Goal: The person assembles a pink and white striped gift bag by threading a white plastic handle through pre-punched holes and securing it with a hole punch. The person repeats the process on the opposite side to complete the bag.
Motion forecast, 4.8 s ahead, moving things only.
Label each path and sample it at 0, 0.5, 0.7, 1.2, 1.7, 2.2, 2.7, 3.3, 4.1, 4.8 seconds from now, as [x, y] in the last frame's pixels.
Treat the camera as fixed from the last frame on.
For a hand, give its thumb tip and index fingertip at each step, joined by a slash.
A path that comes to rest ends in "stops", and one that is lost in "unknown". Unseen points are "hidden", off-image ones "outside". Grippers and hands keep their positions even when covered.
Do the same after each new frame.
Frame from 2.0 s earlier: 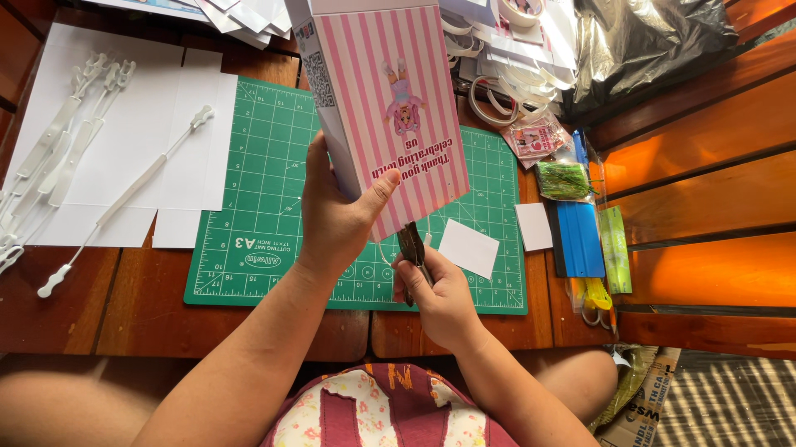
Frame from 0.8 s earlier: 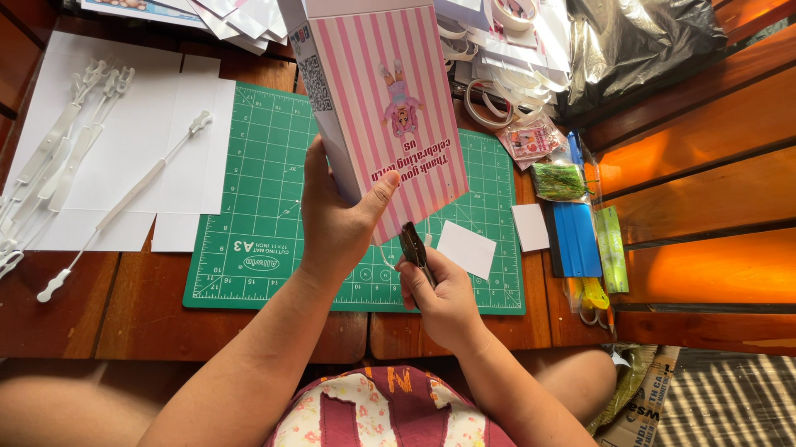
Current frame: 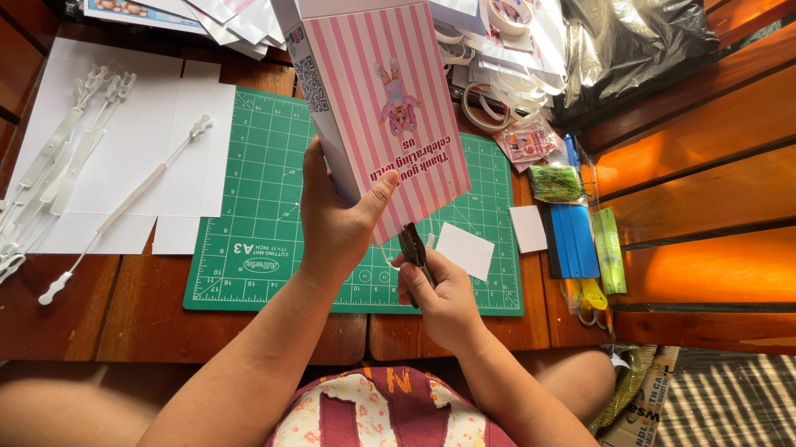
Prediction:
pink and white striped gift bag: [389, 117] [390, 119] [389, 120] [368, 116] [365, 118] [367, 111] [383, 113] [388, 118] [389, 115] [352, 105]
metal hole punch: [415, 252] [416, 252] [415, 251] [401, 235] [398, 235] [403, 238] [407, 240] [410, 244] [412, 242] [401, 241]
left hand: [393, 175]/[339, 128] [395, 179]/[341, 133] [395, 179]/[343, 135] [378, 162]/[329, 131] [376, 164]/[327, 136] [377, 160]/[330, 129] [392, 175]/[348, 135] [400, 189]/[359, 140] [400, 186]/[360, 139] [358, 157]/[317, 131]
right hand: [403, 264]/[395, 268] [404, 263]/[396, 270] [403, 263]/[397, 276] [389, 247]/[392, 273] [389, 248]/[393, 272] [393, 246]/[390, 262] [398, 248]/[391, 264] [397, 251]/[393, 272] [398, 250]/[404, 278] [386, 256]/[389, 263]

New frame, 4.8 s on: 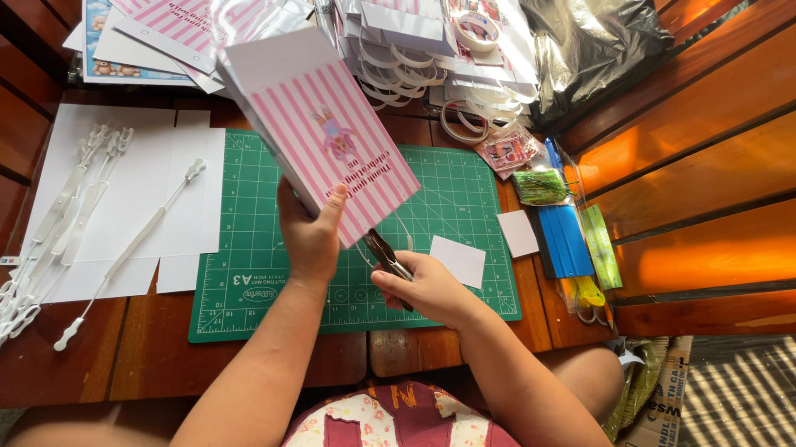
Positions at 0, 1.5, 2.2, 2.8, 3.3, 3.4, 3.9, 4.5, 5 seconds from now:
pink and white striped gift bag: [330, 137] [377, 185] [383, 196] [386, 198] [386, 198] [386, 198] [389, 195] [366, 177] [315, 143]
metal hole punch: [388, 258] [475, 215] stops
white plastic handle: [134, 243] [134, 243] [142, 251] [386, 348] [424, 341] [421, 340] [465, 357] [440, 342] [424, 328]
left hand: [339, 184]/[299, 165] [346, 200]/[340, 189] [180, 212]/[176, 210] [416, 303]/[416, 307] [444, 296]/[448, 298] [428, 281]/[437, 288] [411, 237]/[413, 251] [400, 207]/[395, 214] [384, 204]/[360, 201]
right hand: [376, 274]/[379, 280] [447, 214]/[437, 196] [436, 223]/[434, 211] [463, 277]/[455, 242] [466, 271]/[473, 257] [468, 275]/[477, 267] [474, 286]/[480, 275] [432, 271]/[444, 256] [396, 250]/[407, 236]

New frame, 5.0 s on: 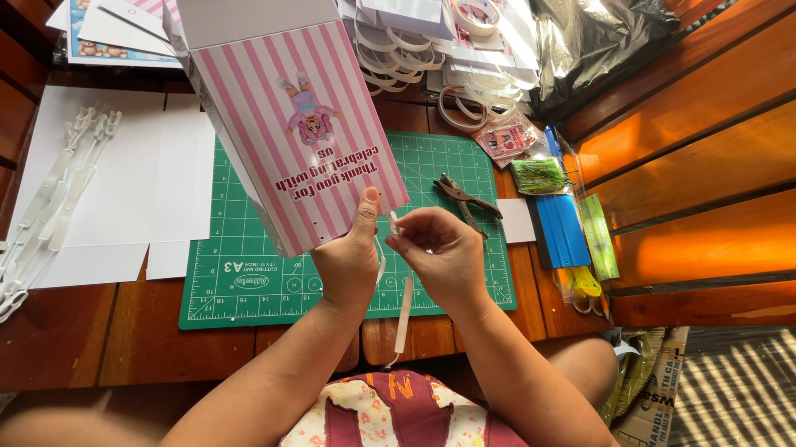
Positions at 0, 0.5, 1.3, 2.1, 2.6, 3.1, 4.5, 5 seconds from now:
pink and white striped gift bag: [298, 124] [317, 129] [309, 134] [320, 133] [326, 131] [338, 127] [308, 130] [297, 120]
left hand: [371, 189]/[347, 185] [383, 200]/[352, 185] [374, 195]/[342, 178] [385, 205]/[355, 186] [384, 207]/[361, 188] [392, 211]/[367, 190] [386, 201]/[366, 191] [378, 203]/[357, 191]
right hand: [383, 236]/[395, 222] [386, 228]/[398, 213] [386, 222]/[387, 213] [397, 209]/[403, 201] [395, 208]/[401, 197] [402, 209]/[410, 196] [391, 221]/[403, 221] [381, 222]/[384, 222]

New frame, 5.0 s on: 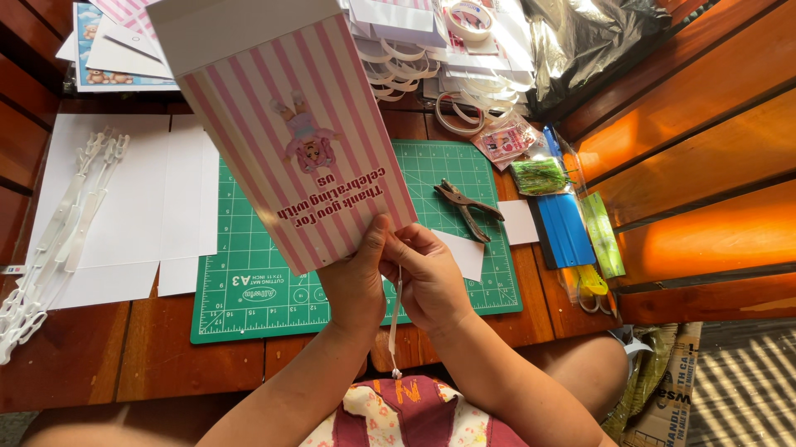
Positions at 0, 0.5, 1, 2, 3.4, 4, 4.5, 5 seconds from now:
pink and white striped gift bag: [295, 137] [301, 134] [382, 119] [235, 123] [310, 145] [313, 143] [312, 145] [323, 148]
white plastic handle: [394, 317] [385, 321] [435, 300] [411, 225] [449, 234] [436, 223] [423, 220] [406, 278]
left hand: [377, 212]/[355, 201] [382, 215]/[352, 197] [366, 278]/[376, 256] [246, 172]/[234, 167] [331, 192]/[295, 184] [338, 204]/[300, 189] [339, 206]/[298, 190] [351, 216]/[307, 196]
right hand: [382, 231]/[385, 230] [373, 233]/[380, 232] [435, 212]/[439, 216] [464, 305]/[456, 299] [384, 260]/[387, 252] [386, 253]/[389, 242] stops

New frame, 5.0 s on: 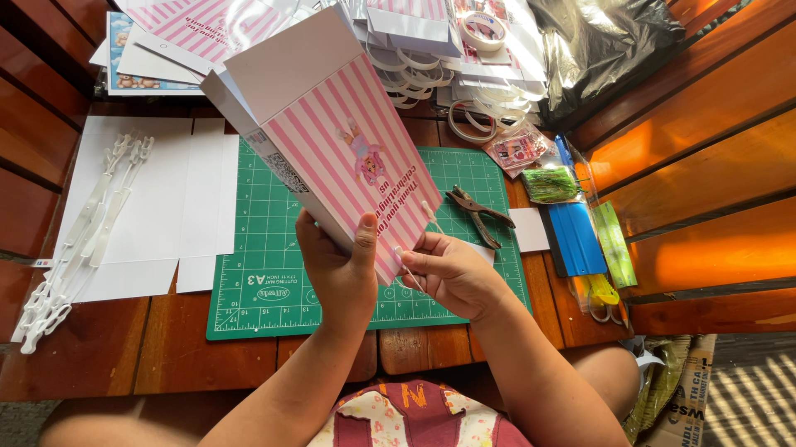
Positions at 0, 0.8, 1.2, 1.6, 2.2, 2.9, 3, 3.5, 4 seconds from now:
pink and white striped gift bag: [342, 151] [358, 153] [361, 153] [365, 155] [363, 154] [381, 178] [385, 179] [377, 189] [393, 173]
white plastic handle: [418, 281] [427, 283] [426, 289] [423, 289] [416, 289] [436, 349] [441, 346] [431, 360] [429, 342]
left hand: [368, 218]/[324, 197] [380, 229]/[339, 204] [384, 229]/[342, 204] [386, 230]/[342, 204] [383, 219]/[337, 197] [367, 218]/[343, 200] [361, 215]/[346, 207] [355, 220]/[335, 214] [374, 246]/[366, 245]
right hand: [400, 252]/[401, 246] [399, 257]/[394, 252] [406, 257]/[399, 252] [402, 257]/[395, 250] [395, 255]/[393, 255] [452, 223]/[438, 205] [456, 225]/[440, 219] [440, 250]/[435, 238] [444, 245]/[446, 229]

